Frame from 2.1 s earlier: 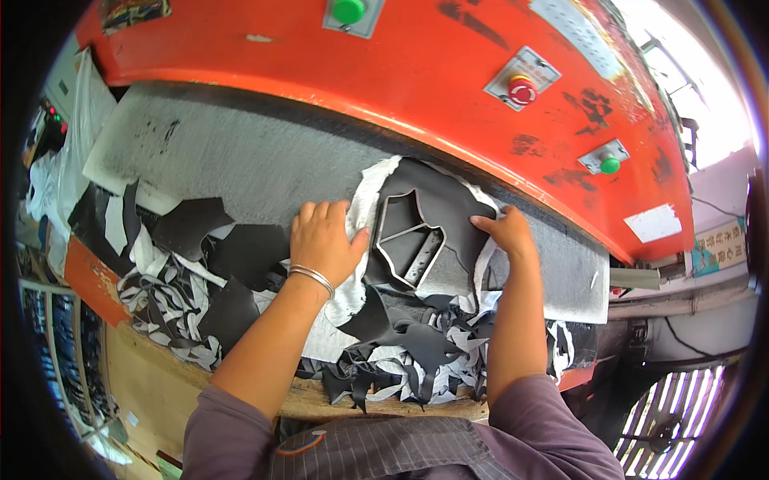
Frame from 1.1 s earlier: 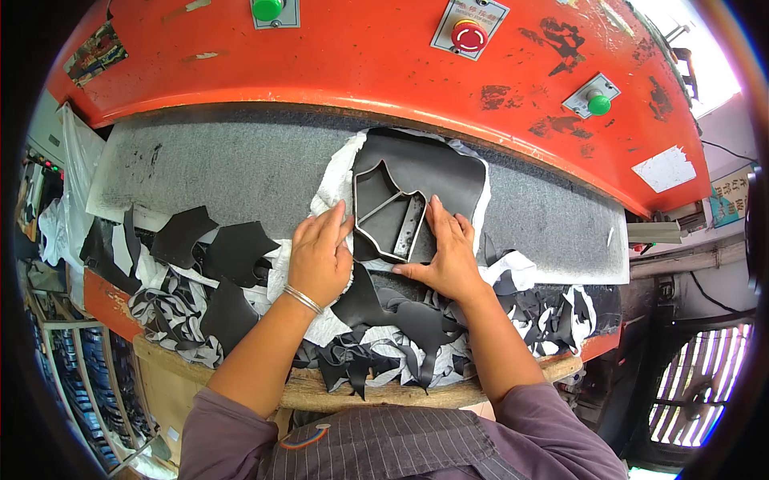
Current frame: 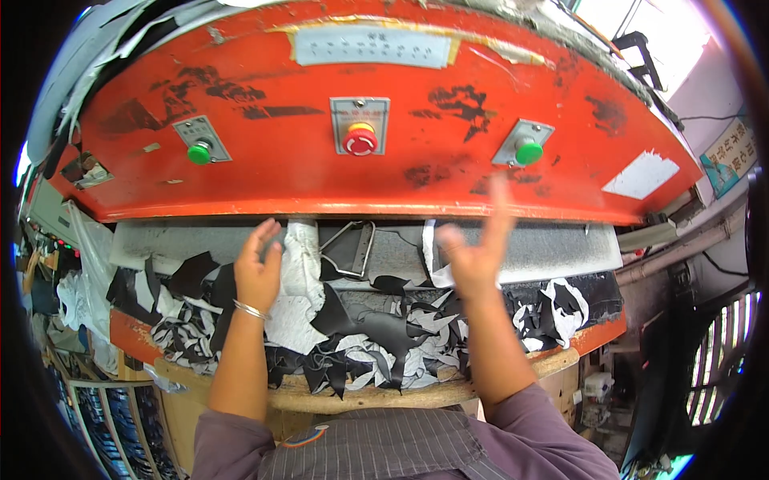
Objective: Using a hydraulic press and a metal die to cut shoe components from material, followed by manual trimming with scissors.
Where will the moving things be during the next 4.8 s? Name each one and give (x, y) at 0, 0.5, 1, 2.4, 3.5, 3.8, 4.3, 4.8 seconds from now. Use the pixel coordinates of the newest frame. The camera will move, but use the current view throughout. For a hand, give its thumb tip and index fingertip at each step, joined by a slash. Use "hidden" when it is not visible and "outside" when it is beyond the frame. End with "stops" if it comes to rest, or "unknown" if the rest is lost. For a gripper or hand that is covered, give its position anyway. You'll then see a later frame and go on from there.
metal cutting die: (348, 247) hidden hidden (379, 194) (388, 197) (392, 200) hidden hidden
black cut leather piece: hidden hidden hidden (350, 234) (280, 279) stops
left hand: (276, 246)/(272, 223) (230, 299)/(228, 319) (354, 419)/(346, 411) (347, 241)/(346, 236) (349, 227)/(346, 194) (351, 228)/(346, 197) (195, 155)/(198, 170) (361, 417)/(356, 410)
right hand: (439, 233)/(497, 183) (559, 265)/(602, 250) (390, 423)/(385, 407) (389, 226)/(384, 209) (419, 220)/(433, 198) (419, 223)/(435, 199) (558, 115)/(601, 105) (383, 426)/(380, 403)

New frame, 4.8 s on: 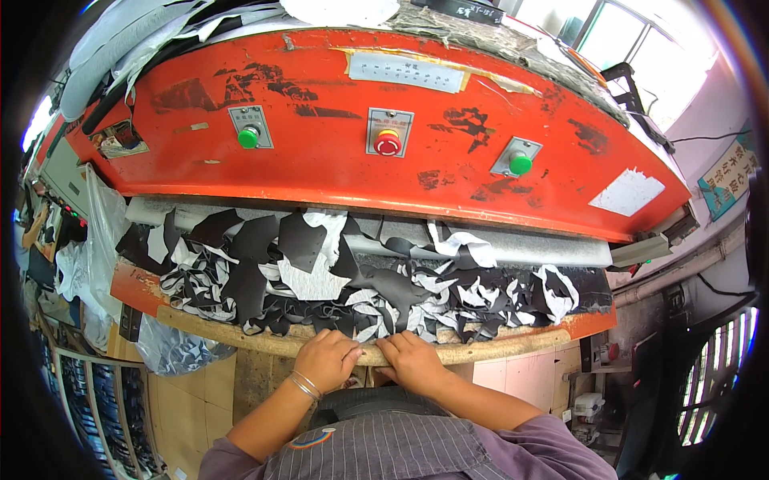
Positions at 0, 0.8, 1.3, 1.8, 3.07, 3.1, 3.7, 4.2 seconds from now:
metal cutting die: hidden (389, 173) (457, 147) outside hidden hidden hidden hidden
sliding press table with gray cutting board: (367, 240) (315, 201) stops
black cut leather piece with gray back: hidden hidden (401, 174) (392, 177) (244, 300) (256, 302) (149, 241) (176, 238)
stack of black cut leather pieces: (255, 238) (255, 238) (255, 238) (255, 238) (255, 238) (255, 238) (317, 220) (262, 246)
left hand: (361, 355)/(356, 350) (361, 196)/(355, 166) (396, 187)/(368, 167) (383, 188)/(375, 186) (213, 310)/(211, 304) (237, 308)/(230, 308) (145, 252)/(146, 250) (170, 240)/(168, 242)
right hand: (381, 372)/(380, 344) (390, 195)/(398, 185) (470, 156)/(466, 160) outside (326, 292)/(307, 232) (319, 301)/(298, 239) (304, 219)/(312, 209) (240, 237)/(245, 215)

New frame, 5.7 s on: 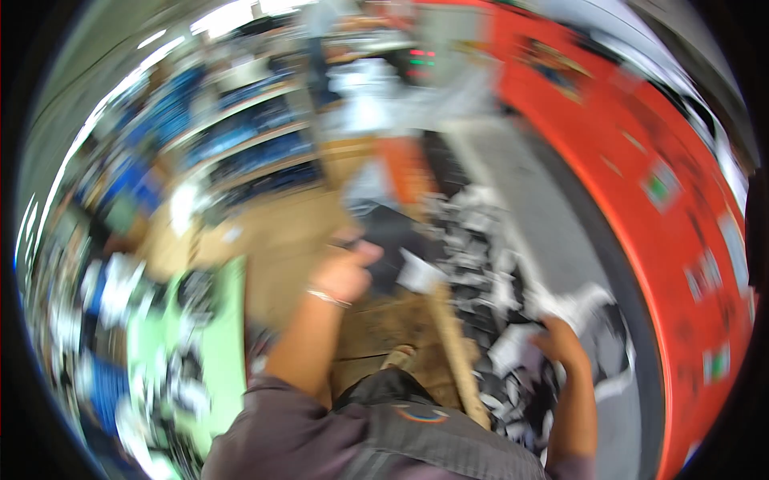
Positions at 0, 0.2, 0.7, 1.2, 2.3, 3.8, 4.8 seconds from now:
sliding press table with gray cutting board: (547, 240) (547, 240) (547, 240) (547, 240) (547, 240) (547, 240) (523, 187)
stack of black cut leather pieces: (390, 246) (434, 366) (372, 371) (184, 379) hidden hidden hidden
pile of black and white leather scraps: (505, 336) (541, 271) (498, 243) (500, 238) (562, 344) (500, 201) (375, 73)
large clear plastic bag: (379, 174) (379, 174) (379, 174) (379, 174) (379, 174) (429, 143) (402, 98)
left hand: (379, 248)/(377, 233) (393, 389)/(402, 366) (311, 401)/(311, 380) (167, 387)/(165, 398) (346, 131)/(349, 133) (368, 117)/(373, 117) (337, 56)/(342, 56)
right hand: (540, 342)/(546, 328) (566, 358)/(577, 335) (341, 399)/(330, 370) (376, 310)/(394, 283) (626, 356)/(646, 345) (518, 204)/(530, 200) (428, 186)/(449, 187)

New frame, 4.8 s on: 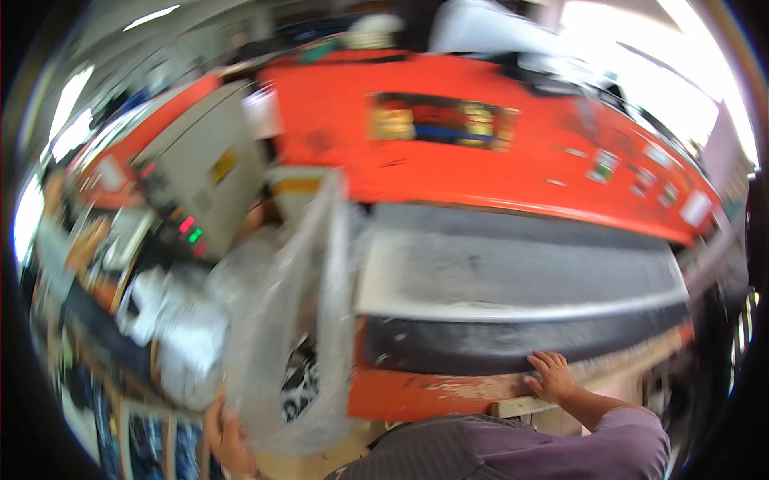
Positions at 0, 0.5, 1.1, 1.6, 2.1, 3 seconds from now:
sliding press table with gray cutting board: (523, 282) (625, 272) (710, 295) hidden hidden hidden
large clear plastic bag: (288, 330) hidden hidden (340, 365) stops
left hand: (230, 417)/(227, 404) (496, 337)/(488, 333) (656, 370)/(656, 369) (678, 360)/(678, 363) (693, 379)/(693, 386) (688, 342)/(688, 343)
right hand: (526, 382)/(530, 360) (534, 345)/(543, 324) outside (614, 408)/(603, 413) (703, 362)/(704, 365) unknown

